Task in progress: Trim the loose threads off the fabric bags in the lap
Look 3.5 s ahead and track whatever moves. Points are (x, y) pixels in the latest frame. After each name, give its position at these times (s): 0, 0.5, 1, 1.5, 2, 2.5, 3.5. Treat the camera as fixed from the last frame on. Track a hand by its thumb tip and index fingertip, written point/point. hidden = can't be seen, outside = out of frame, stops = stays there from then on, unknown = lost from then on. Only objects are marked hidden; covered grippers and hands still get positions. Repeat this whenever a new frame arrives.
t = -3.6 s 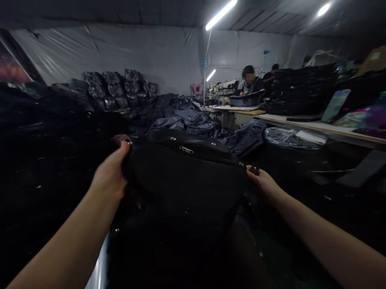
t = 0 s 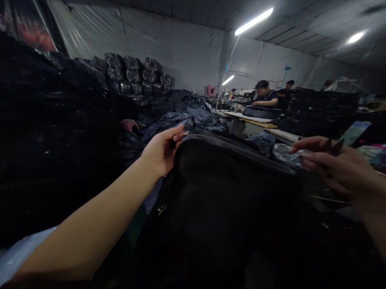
black fabric zippered bag: (223, 205) (215, 217) (215, 215) (215, 216) (215, 213) (224, 197) (234, 188)
small dark thread snips: (332, 147) (262, 148) (255, 177) (247, 214) (256, 178) (266, 138) (334, 110)
left hand: (186, 129)/(178, 143) (202, 165)/(190, 181) (144, 252)/(137, 271) (194, 241)/(191, 225) (191, 242)/(193, 230) unknown
right hand: (294, 155)/(291, 148) (248, 157)/(246, 157) unknown

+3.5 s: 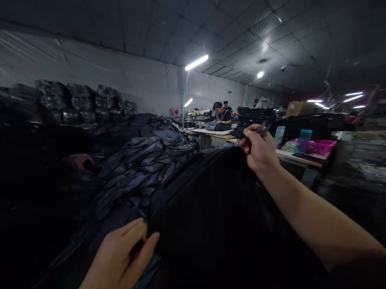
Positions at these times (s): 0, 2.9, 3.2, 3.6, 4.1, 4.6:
black fabric zippered bag: (208, 217) (199, 216) (199, 236) (197, 250) (194, 259) (192, 268)
small dark thread snips: (259, 132) (217, 233) (221, 235) (236, 232) (220, 240) (202, 235)
right hand: (244, 127)/(250, 128) (203, 235)/(200, 232) (214, 234)/(210, 231) (223, 230)/(224, 221) (217, 245)/(216, 234) (203, 241)/(199, 231)

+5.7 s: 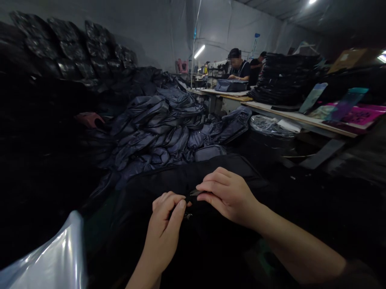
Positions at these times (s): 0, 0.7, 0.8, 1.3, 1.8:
small dark thread snips: (198, 193) (197, 192) (208, 185) (223, 180) (210, 200)
left hand: (184, 203)/(188, 207) (183, 202)/(188, 205) (181, 202)/(185, 203) (189, 211)/(196, 202) (193, 209)/(187, 205)
right hand: (201, 197)/(198, 191) (200, 194)/(198, 190) (205, 188)/(203, 182) (217, 185)/(217, 175) (212, 206)/(208, 198)

